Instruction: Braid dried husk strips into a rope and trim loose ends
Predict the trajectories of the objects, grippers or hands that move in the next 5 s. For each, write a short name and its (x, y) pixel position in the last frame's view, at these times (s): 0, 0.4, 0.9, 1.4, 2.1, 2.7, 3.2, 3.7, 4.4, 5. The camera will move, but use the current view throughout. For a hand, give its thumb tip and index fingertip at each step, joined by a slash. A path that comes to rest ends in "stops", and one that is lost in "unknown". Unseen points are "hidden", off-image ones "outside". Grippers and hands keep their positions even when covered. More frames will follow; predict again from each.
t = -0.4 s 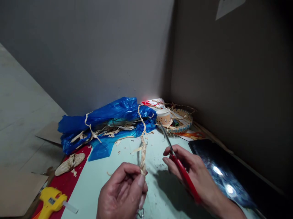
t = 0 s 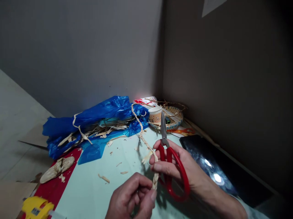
red-handled scissors: (168, 153) (181, 134) (164, 153) (161, 157) (163, 157) (160, 157) (161, 151) (153, 172) (155, 166) (154, 168)
braided husk rope: (155, 161) (167, 158) (145, 165) (148, 163) (151, 160) (151, 170) (146, 162) (127, 152) (124, 153) (138, 153)
right hand: (153, 163)/(156, 149) (171, 134)/(169, 128) (152, 160)/(156, 146) (147, 164)/(153, 151) (149, 168)/(154, 149) (146, 164)/(154, 150) (150, 155)/(153, 146) (161, 178)/(154, 158) (163, 174)/(152, 156) (163, 174)/(151, 161)

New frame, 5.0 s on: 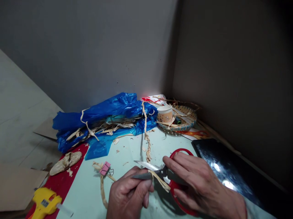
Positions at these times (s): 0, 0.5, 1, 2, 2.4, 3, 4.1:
red-handled scissors: (166, 173) (169, 168) (177, 166) (167, 168) (166, 170) (182, 154) (183, 156)
braided husk rope: (148, 156) (148, 163) (143, 158) (150, 156) (150, 157) (156, 166) (164, 163)
left hand: (152, 176)/(156, 197) (152, 173)/(154, 181) (147, 166)/(147, 166) (150, 178)/(153, 174) (148, 178)/(152, 177) (154, 179)/(159, 174) unknown
right hand: (176, 181)/(162, 165) (173, 172)/(167, 172) (170, 166)/(169, 166) (177, 172)/(166, 164) (173, 169)/(165, 166) (165, 153)/(167, 149) (169, 160)/(168, 147)

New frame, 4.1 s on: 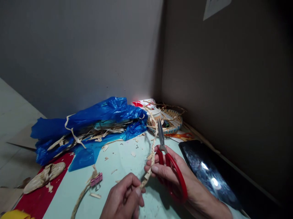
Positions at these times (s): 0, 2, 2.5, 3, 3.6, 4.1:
red-handled scissors: (168, 159) (152, 169) (153, 173) (160, 168) (151, 177) (153, 172)
braided husk rope: (150, 168) (128, 165) (128, 165) (128, 165) (125, 161) (130, 165)
right hand: (154, 164)/(155, 152) (161, 175)/(152, 160) (163, 174)/(153, 163) (163, 170)/(155, 167) (162, 182)/(148, 169) (164, 179)/(151, 162)

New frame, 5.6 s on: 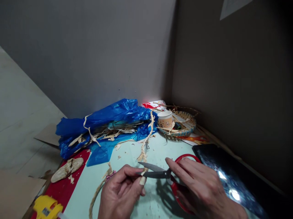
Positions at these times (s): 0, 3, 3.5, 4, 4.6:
red-handled scissors: (168, 174) (179, 164) (186, 160) (183, 165) (184, 166)
braided husk rope: (145, 162) hidden (168, 171) (166, 177) (163, 184)
right hand: (179, 176)/(167, 162) (164, 172)/(164, 172) (167, 164)/(173, 155) (165, 176)/(170, 160) (164, 175)/(170, 159)

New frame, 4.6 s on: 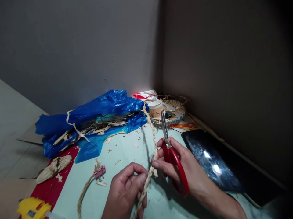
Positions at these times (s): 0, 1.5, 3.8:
red-handled scissors: (170, 153) (165, 162) (159, 164)
right hand: (151, 165)/(158, 148) (149, 172)/(152, 139) (169, 163)/(155, 154)

